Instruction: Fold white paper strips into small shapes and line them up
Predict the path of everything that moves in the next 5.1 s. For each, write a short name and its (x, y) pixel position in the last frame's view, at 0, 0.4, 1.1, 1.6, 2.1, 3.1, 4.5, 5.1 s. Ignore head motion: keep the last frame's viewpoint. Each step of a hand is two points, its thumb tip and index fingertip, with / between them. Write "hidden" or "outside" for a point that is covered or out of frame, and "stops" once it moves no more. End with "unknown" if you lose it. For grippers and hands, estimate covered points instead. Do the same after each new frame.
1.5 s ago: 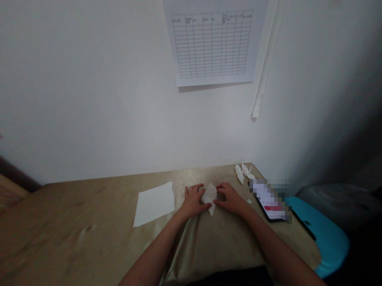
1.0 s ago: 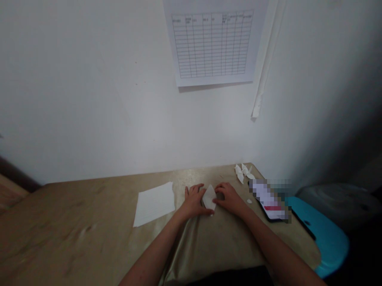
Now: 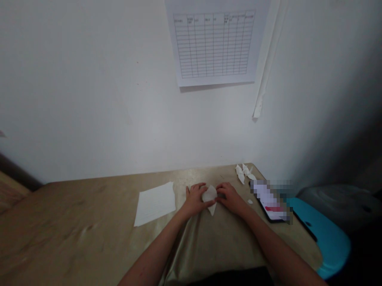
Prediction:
left hand: (213, 205)/(210, 190) (209, 193)/(209, 191) (209, 189)/(209, 189) (209, 189)/(209, 190) (212, 195)/(209, 191) (211, 194)/(208, 194) (208, 187)/(208, 187) (210, 192)/(208, 189)

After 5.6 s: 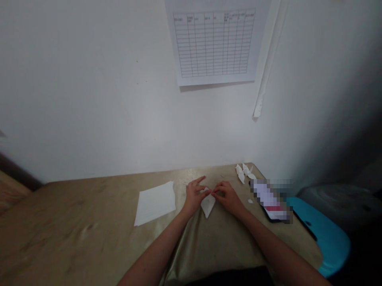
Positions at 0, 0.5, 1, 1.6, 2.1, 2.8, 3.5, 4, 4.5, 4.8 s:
folded white paper diamond: (208, 203) (208, 202) (208, 202) (208, 202) (207, 203) (207, 204) (207, 197) (211, 195) stops
left hand: (210, 191)/(209, 190) (211, 192)/(210, 190) (210, 191)/(209, 190) (209, 190)/(209, 189) (208, 188)/(208, 186) (209, 190)/(209, 189) (205, 185)/(205, 185) unknown
right hand: (212, 193)/(212, 194) (212, 193)/(212, 194) (212, 193)/(212, 194) (212, 193)/(212, 194) (213, 194)/(212, 194) (213, 195)/(212, 195) (216, 195)/(215, 195) stops

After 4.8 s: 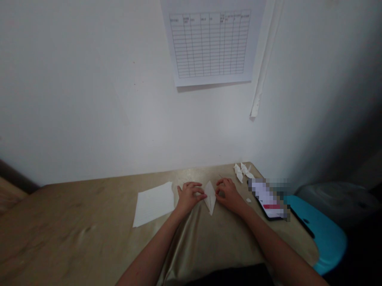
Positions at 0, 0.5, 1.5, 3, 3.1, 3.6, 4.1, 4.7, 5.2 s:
folded white paper diamond: (209, 197) (209, 198) (209, 197) (205, 192) stops
left hand: (205, 197)/(205, 195) (205, 197)/(204, 197) (205, 197)/(201, 190) (201, 194)/(199, 176) (201, 195)/(205, 183) (207, 198)/(209, 188) (207, 195)/(207, 185) (204, 192)/(202, 183) (200, 190)/(200, 182)
right hand: (217, 195)/(216, 195) (216, 195)/(215, 196) (205, 202)/(213, 192) (219, 196)/(211, 197) (218, 197)/(211, 197) stops

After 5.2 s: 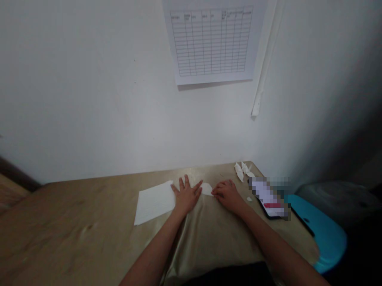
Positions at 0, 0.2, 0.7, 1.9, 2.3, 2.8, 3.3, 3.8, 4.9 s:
left hand: (201, 189)/(200, 181) (196, 186)/(198, 181) (191, 189)/(195, 188) (202, 193)/(200, 183) (199, 190)/(193, 180) (201, 189)/(195, 175) (211, 199)/(210, 186) (207, 194)/(205, 183) (196, 187)/(196, 184)

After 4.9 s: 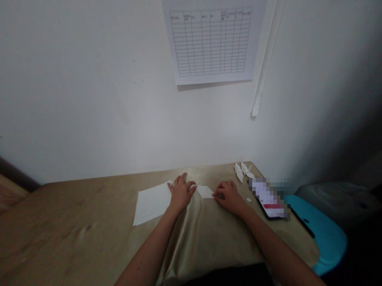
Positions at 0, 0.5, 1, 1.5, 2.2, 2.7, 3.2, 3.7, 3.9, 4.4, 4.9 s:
folded white paper diamond: (205, 191) (206, 191) (211, 178) (208, 189) (212, 195) stops
left hand: (195, 187)/(195, 184) (194, 186)/(194, 186) (195, 183)/(195, 178) (205, 196)/(207, 189) (207, 199)/(209, 192) (207, 198)/(209, 194) (208, 200)/(210, 192) (205, 197)/(209, 191) (205, 196)/(208, 191) (205, 200)/(208, 198) (209, 207)/(208, 201)
right hand: (216, 197)/(214, 197) (217, 197)/(217, 194) (223, 187)/(220, 186) (218, 193)/(213, 193) (216, 197)/(211, 192) (217, 197)/(211, 193) (218, 197)/(212, 192) (216, 192)/(215, 194) (218, 196)/(214, 195) (218, 197)/(213, 198) (218, 201)/(214, 200)

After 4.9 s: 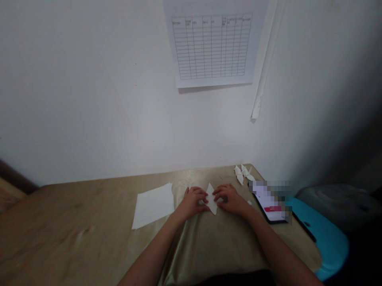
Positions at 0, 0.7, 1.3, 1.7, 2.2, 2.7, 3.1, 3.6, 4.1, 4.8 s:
left hand: (210, 211)/(208, 204) (210, 209)/(208, 205) (211, 211)/(207, 205) (208, 203)/(208, 199) (208, 201)/(208, 197) (207, 198)/(208, 199) (206, 196)/(208, 194) (208, 196)/(206, 196) (208, 196)/(207, 196) (205, 199)/(208, 191)
right hand: (219, 204)/(215, 203) (216, 211)/(215, 208) (216, 204)/(214, 203) (216, 198)/(214, 196) (218, 199)/(214, 198) (216, 196)/(215, 197) (214, 194)/(214, 195) (214, 193)/(213, 194) (213, 194)/(214, 195) (217, 197)/(213, 191)

